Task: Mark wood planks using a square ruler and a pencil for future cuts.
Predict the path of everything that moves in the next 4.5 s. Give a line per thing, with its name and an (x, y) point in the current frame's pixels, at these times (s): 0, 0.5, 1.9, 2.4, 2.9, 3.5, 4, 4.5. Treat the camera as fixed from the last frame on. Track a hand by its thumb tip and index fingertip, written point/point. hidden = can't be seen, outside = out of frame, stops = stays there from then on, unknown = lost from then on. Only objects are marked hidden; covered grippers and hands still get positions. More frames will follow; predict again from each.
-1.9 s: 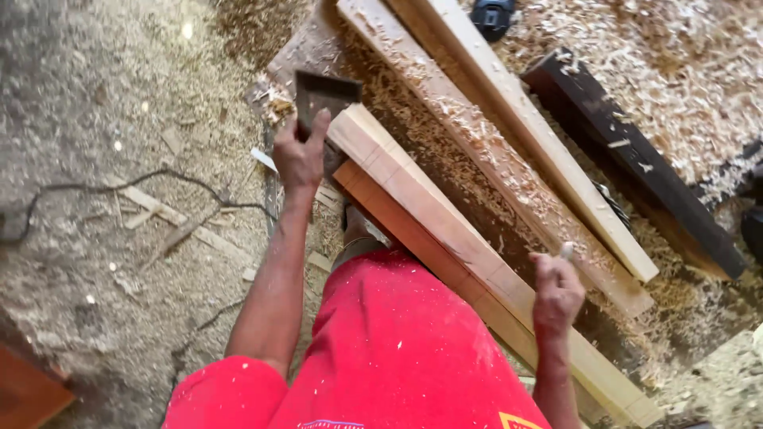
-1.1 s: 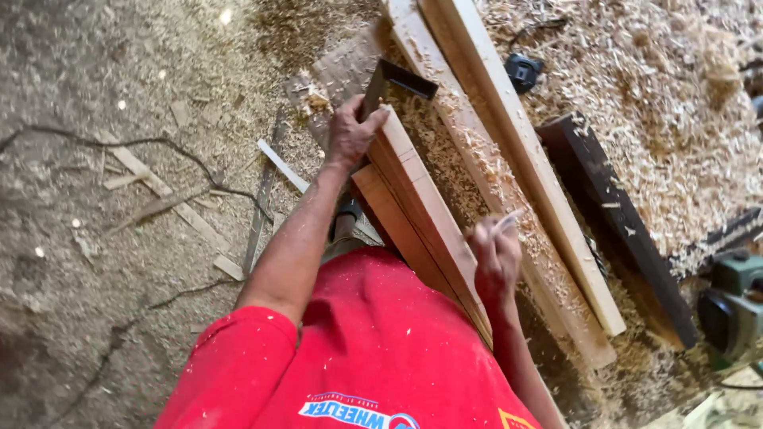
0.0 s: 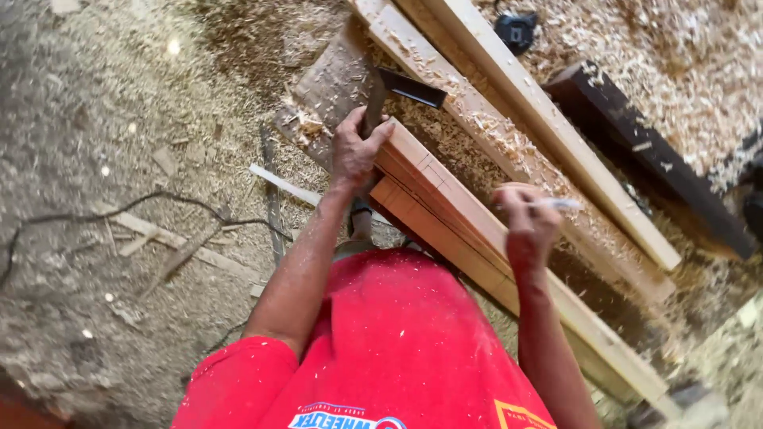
metal try square with black handle: (387, 91) (382, 107) (501, 158) (615, 351) outside (516, 409) (535, 392) (493, 304)
white marking pen: (553, 204) outside (652, 339) (658, 426) outside (543, 428) (560, 393) (506, 299)
bundle of marked wood planks: (495, 250) (497, 270) (538, 292) (539, 290) (509, 280) (524, 285) (552, 298) (506, 262)
left hand: (391, 124)/(384, 119) (387, 132)/(370, 148) (486, 190)/(478, 167) (548, 331)/(586, 293) (483, 291)/(537, 255) (509, 304)/(558, 260) (538, 330)/(597, 287) (519, 289)/(535, 241)
right hand: (514, 192)/(502, 191) (672, 416)/outside (637, 331)/(636, 327) (665, 396)/(641, 376) outside (538, 409)/(530, 406) (558, 380)/(542, 379) (506, 302)/(477, 287)

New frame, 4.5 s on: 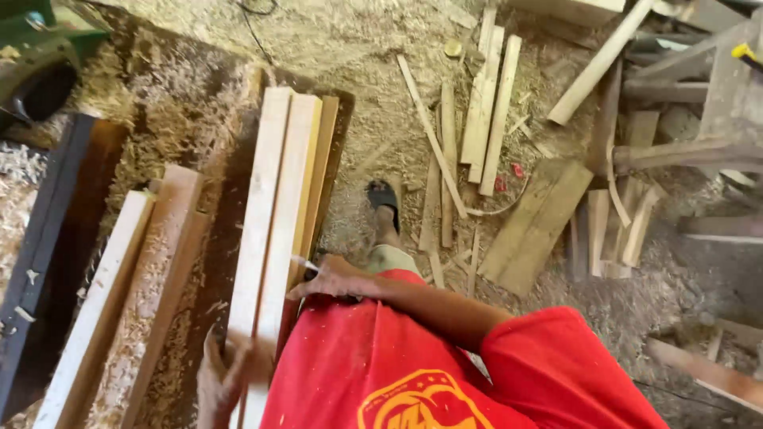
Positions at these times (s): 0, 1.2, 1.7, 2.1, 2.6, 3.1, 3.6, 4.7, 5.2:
metal try square with black handle: (316, 274) (412, 201) (451, 18) outside outside outside outside outside outside
white marking pen: (305, 263) (389, 197) hidden hidden hidden hidden hidden hidden hidden
bundle of marked wood planks: (265, 292) (363, 231) (384, 40) outside outside outside outside outside outside
left hand: (255, 345)/(211, 324) (382, 252)/(374, 260) (406, 22)/(361, 31) outside outside outside outside outside outside
right hand: (304, 272)/(307, 295) (393, 231)/(395, 233) (407, 7)/(403, 23) outside outside outside outside outside outside

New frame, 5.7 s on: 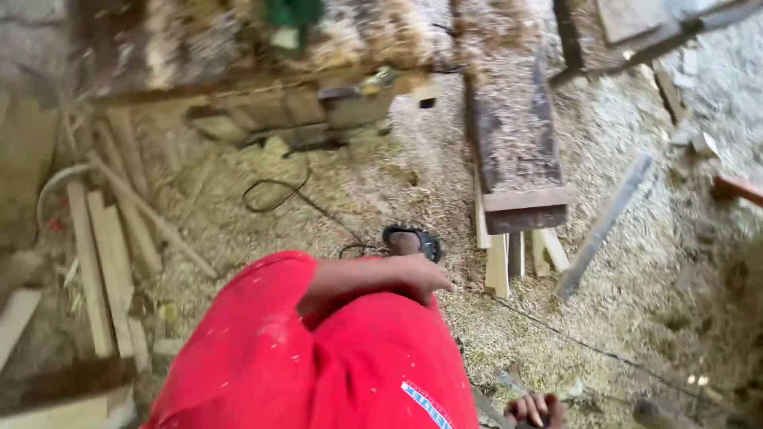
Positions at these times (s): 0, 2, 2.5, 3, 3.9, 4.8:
metal try square with black handle: (495, 412) hidden (168, 35) stops
white marking pen: hidden (183, 40) (163, 21) outside outside outside
right hand: (557, 408)/(547, 411) (167, 50)/(193, 47) (143, 37)/(172, 27) outside outside outside

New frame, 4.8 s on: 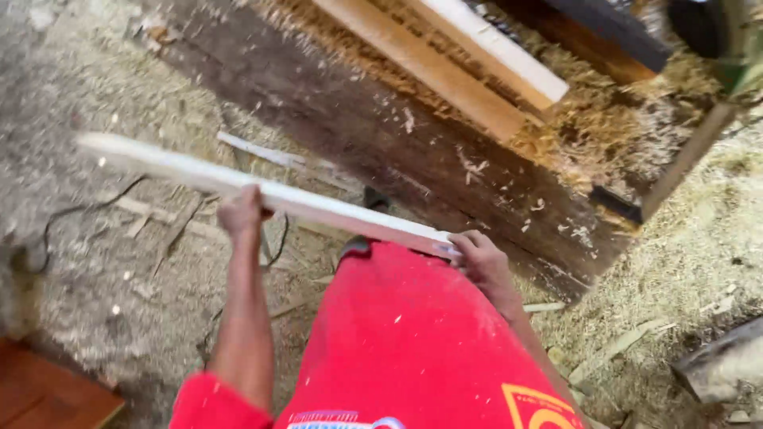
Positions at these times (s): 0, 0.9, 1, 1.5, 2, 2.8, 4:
white marking pen: (448, 250) (565, 192) (557, 179) (503, 119) (542, 149) (602, 266) (622, 267)
pale plank with dark knot: (280, 197) (384, 125) (386, 119) (394, 126) (394, 126) (394, 126) (436, 151)
reddish-tan wood plank: (423, 66) (423, 66) (423, 66) (423, 66) (314, 34) (396, 164) (425, 165)
left hand: (258, 175)/(263, 189) (364, 142)/(370, 160) (349, 152)/(356, 165) (329, 141)/(334, 146) (339, 70)/(345, 1) (363, 162)/(369, 150) (409, 146)/(418, 87)
right hand: (457, 255)/(456, 235) (543, 206)/(574, 215) (536, 190)/(560, 199) (491, 139)/(523, 107) (525, 157)/(518, 167) (570, 252)/(566, 249) (590, 259)/(604, 249)

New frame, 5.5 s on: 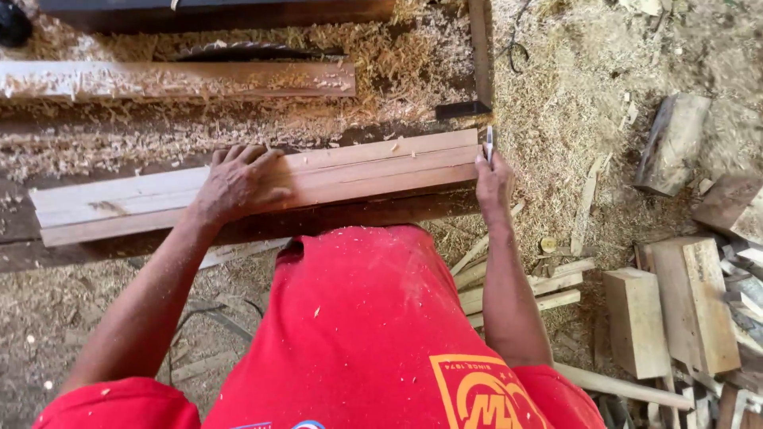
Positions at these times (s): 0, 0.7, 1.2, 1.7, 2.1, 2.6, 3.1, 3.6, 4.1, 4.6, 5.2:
white marking pen: (489, 145) (484, 159) (514, 168) (530, 234) (524, 201) (494, 227) (527, 208) (501, 202) (489, 189) (510, 173) (489, 157)
pale plank with dark knot: (262, 185) (266, 191) (262, 186) (262, 186) (262, 186) (262, 186) (262, 186) (262, 186) (267, 189) (251, 160) (276, 179)
reddish-tan wood plank: (265, 203) (278, 208) (265, 204) (265, 204) (265, 204) (265, 204) (265, 204) (265, 204) (269, 206) (251, 179) (277, 196)
pale wood plank: (260, 168) (287, 169) (276, 170) (276, 170) (276, 170) (276, 170) (276, 170) (276, 170) (271, 174) (250, 146) (277, 161)
longer pale wood plank: (167, 80) (167, 80) (144, 85) (142, 112) (121, 125) (274, 191) (265, 252) (251, 230) (273, 227) (242, 205) (275, 212)
left hand: (291, 200)/(280, 154) (288, 223)/(275, 158) (147, 97)/(135, 72) (159, 121)/(133, 90) (122, 143)/(115, 111) (169, 203)/(169, 163) (282, 254)/(285, 231) (263, 230)/(255, 218) (239, 215)/(249, 162) (252, 214)/(253, 133) (253, 215)/(247, 150)
right hand: (483, 160)/(480, 156) (475, 172)/(478, 176) (490, 175)/(496, 170) (507, 229)/(509, 227) (501, 202)/(505, 198) (530, 221)/(503, 199) (496, 207)/(497, 209) (466, 200)/(467, 196) (465, 200)/(472, 184) (486, 170)/(484, 176) (466, 166)/(482, 145)

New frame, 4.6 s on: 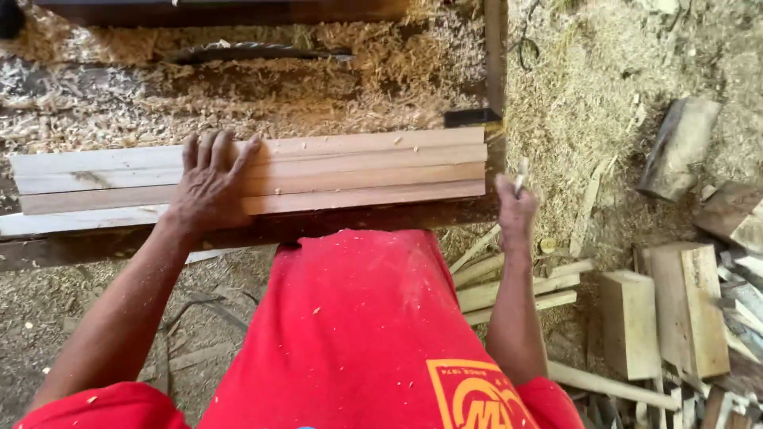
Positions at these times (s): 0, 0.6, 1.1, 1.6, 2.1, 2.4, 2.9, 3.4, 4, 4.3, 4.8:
metal try square with black handle: (492, 77) (492, 77) (492, 77) (492, 77) (492, 77) (492, 77) (577, 109) (478, 160) (487, 153) (489, 157) (494, 154)
white marking pen: (520, 184) (498, 163) (506, 166) (508, 252) (497, 224) (522, 121) (587, 126) (484, 198) (490, 196) (530, 200) (529, 191)
pale plank with dark knot: (256, 168) (281, 183) (293, 165) (285, 164) stops
reddish-tan wood plank: (256, 187) (281, 201) (294, 184) (286, 182) stops
pale wood plank: (254, 150) (281, 164) (295, 145) (283, 146) stops
longer pale wood plank: (244, 207) (277, 214) (291, 203) (276, 201) stops
left hand: (255, 219)/(258, 136) (256, 218)/(251, 154) (258, 223)/(259, 149) (109, 70)/(77, 24) (40, 54)/outside (198, 173)/(156, 132) (344, 199)/(335, 160) (457, 185)/(465, 138) (455, 224)/(478, 146) (448, 222)/(474, 147) (452, 223)/(481, 147)
right hand: (496, 180)/(493, 185) (474, 172)/(491, 151) (485, 173)/(501, 155) (486, 240)/(494, 241) (475, 212)/(473, 217) (500, 131)/(502, 142) (558, 132)/(571, 131) (461, 203)/(461, 202) (471, 199)/(468, 205) (532, 183)/(505, 189) (525, 170)/(512, 164)

